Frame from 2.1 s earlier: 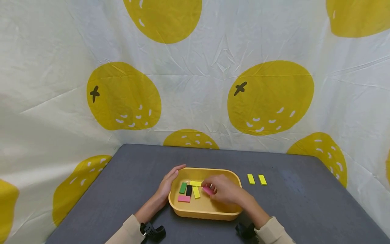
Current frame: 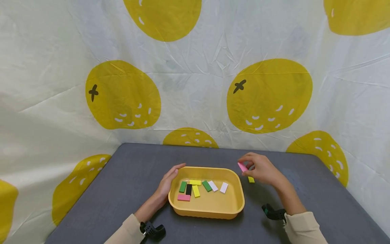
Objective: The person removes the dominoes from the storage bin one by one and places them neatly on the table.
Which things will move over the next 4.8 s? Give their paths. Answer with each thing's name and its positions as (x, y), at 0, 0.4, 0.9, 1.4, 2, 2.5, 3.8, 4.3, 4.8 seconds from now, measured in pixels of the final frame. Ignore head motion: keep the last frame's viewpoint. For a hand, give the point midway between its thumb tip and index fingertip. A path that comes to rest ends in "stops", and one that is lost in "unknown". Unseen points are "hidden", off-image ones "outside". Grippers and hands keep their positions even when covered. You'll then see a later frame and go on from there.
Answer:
pink domino: (243, 167) (254, 166) (266, 168) (272, 174) (272, 177) stops
right hand: (245, 169) (256, 169) (269, 170) (275, 175) (276, 179) (276, 179) (271, 165) (256, 159) (239, 165)

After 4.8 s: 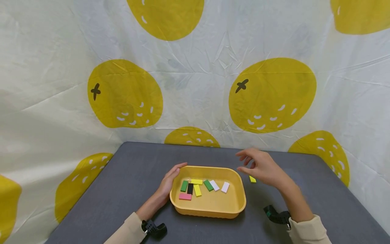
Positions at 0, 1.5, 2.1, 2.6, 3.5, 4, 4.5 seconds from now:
pink domino: (185, 197) (185, 197) (184, 196) (185, 197) (184, 196) (190, 188) (198, 182)
right hand: (241, 165) (183, 196) (188, 199) (187, 200) (188, 199) (192, 192) (200, 186)

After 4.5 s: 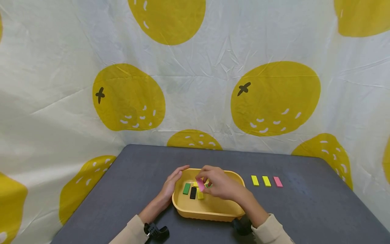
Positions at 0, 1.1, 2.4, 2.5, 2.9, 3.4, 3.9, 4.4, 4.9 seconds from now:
pink domino: (200, 184) (227, 177) (253, 167) (255, 167) (264, 166) (278, 168) (287, 175) (288, 180) (289, 181)
right hand: (202, 188) (230, 179) (257, 169) (258, 169) (267, 169) (282, 170) (292, 176) (293, 181) (295, 182)

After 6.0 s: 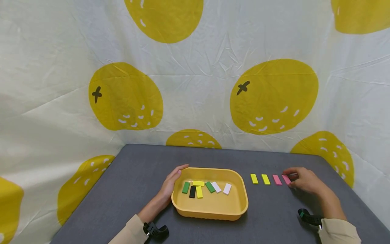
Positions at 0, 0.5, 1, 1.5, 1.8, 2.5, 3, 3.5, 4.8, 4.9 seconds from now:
green domino: (186, 187) (186, 187) (186, 187) (186, 187) (186, 187) (186, 187) (186, 187) (185, 188) (183, 195) (184, 195)
right hand: (291, 180) (285, 170) (269, 166) (250, 168) (235, 173) (197, 183) (186, 189) (186, 191) (185, 199) (185, 199)

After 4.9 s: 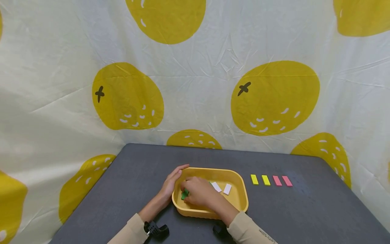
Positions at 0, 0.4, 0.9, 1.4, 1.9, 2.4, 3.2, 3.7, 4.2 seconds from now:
green domino: (185, 195) (185, 193) (189, 192) (197, 188) (210, 184) (228, 180) (250, 178) (258, 187) (259, 193)
right hand: (186, 198) (186, 196) (190, 194) (199, 191) (213, 187) (231, 183) (252, 181) (260, 189) (263, 197)

